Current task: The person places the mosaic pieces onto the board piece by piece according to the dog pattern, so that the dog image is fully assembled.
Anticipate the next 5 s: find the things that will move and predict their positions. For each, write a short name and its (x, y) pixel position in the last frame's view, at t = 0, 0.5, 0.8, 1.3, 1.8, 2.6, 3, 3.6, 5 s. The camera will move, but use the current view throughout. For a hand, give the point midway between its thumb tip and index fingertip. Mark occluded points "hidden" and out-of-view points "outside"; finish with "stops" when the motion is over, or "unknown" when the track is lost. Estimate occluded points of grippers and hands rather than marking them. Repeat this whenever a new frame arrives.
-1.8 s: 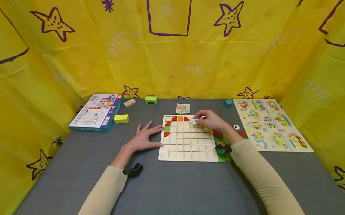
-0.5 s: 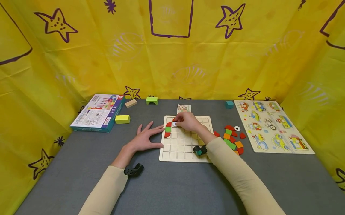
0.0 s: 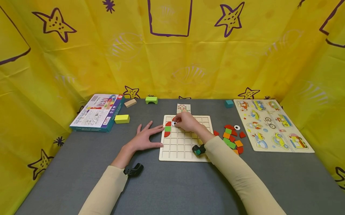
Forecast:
white round eye piece: (237, 128) (237, 128) (237, 128) (237, 127) (237, 127) (223, 124) (203, 121) (188, 123) (187, 124)
right hand: (172, 124) (187, 121) (202, 121) (226, 122) (235, 128) (222, 123) (202, 120) (187, 122) (202, 123)

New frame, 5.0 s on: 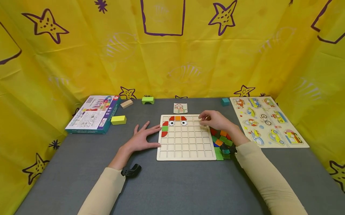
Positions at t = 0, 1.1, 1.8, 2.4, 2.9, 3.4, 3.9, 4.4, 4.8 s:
red triangle piece: (228, 126) (228, 126) (228, 126) (229, 125) (222, 123) (199, 121) (183, 120) (178, 123) (178, 124)
right hand: (198, 122) (232, 132) (231, 127) (228, 126) (222, 122) (197, 119) (181, 119) (175, 121) (175, 123)

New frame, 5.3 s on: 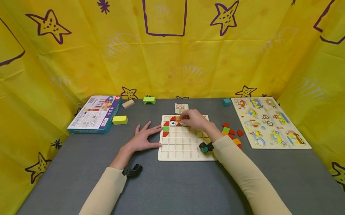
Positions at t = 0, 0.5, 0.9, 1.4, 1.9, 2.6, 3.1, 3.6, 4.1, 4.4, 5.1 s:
red quarter-circle piece: (225, 125) (225, 125) (225, 125) (225, 125) (227, 125) (207, 123) (190, 124) (186, 128) stops
right hand: (179, 121) (195, 119) (213, 120) (224, 124) (226, 125) (205, 123) (188, 124) (183, 129) (183, 129) (186, 127) (211, 125)

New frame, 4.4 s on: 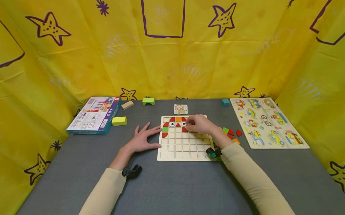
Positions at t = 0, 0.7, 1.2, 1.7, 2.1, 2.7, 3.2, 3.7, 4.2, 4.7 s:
red quarter-circle piece: (231, 132) (231, 132) (231, 132) (231, 131) (231, 131) (214, 130) (196, 133) (187, 134) stops
right hand: (185, 128) (210, 126) (226, 129) (229, 132) (230, 131) (214, 129) (196, 132) (186, 134) (184, 136) (183, 135)

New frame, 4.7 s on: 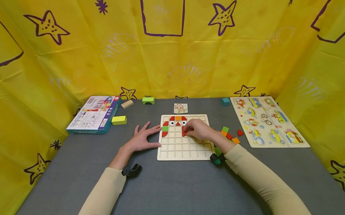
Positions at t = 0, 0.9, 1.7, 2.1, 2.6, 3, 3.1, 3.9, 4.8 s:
red quarter-circle piece: (213, 132) (213, 132) (213, 132) (214, 130) (209, 127) (199, 125) (196, 125) (177, 126) (172, 129)
right hand: (183, 134) (200, 128) (211, 131) (212, 132) (207, 127) (198, 124) (195, 124) (175, 125) (168, 129)

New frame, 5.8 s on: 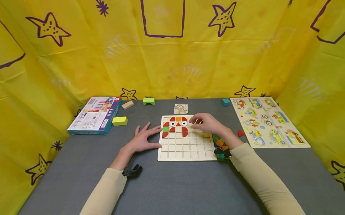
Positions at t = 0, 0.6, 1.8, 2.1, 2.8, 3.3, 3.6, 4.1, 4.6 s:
red quarter-circle piece: (240, 133) hidden (240, 133) (238, 131) (226, 125) (207, 125) (195, 127) (181, 127) (173, 133)
right hand: (189, 126) (213, 128) (237, 134) (235, 134) (224, 125) (204, 124) (192, 127) (178, 130) (169, 134)

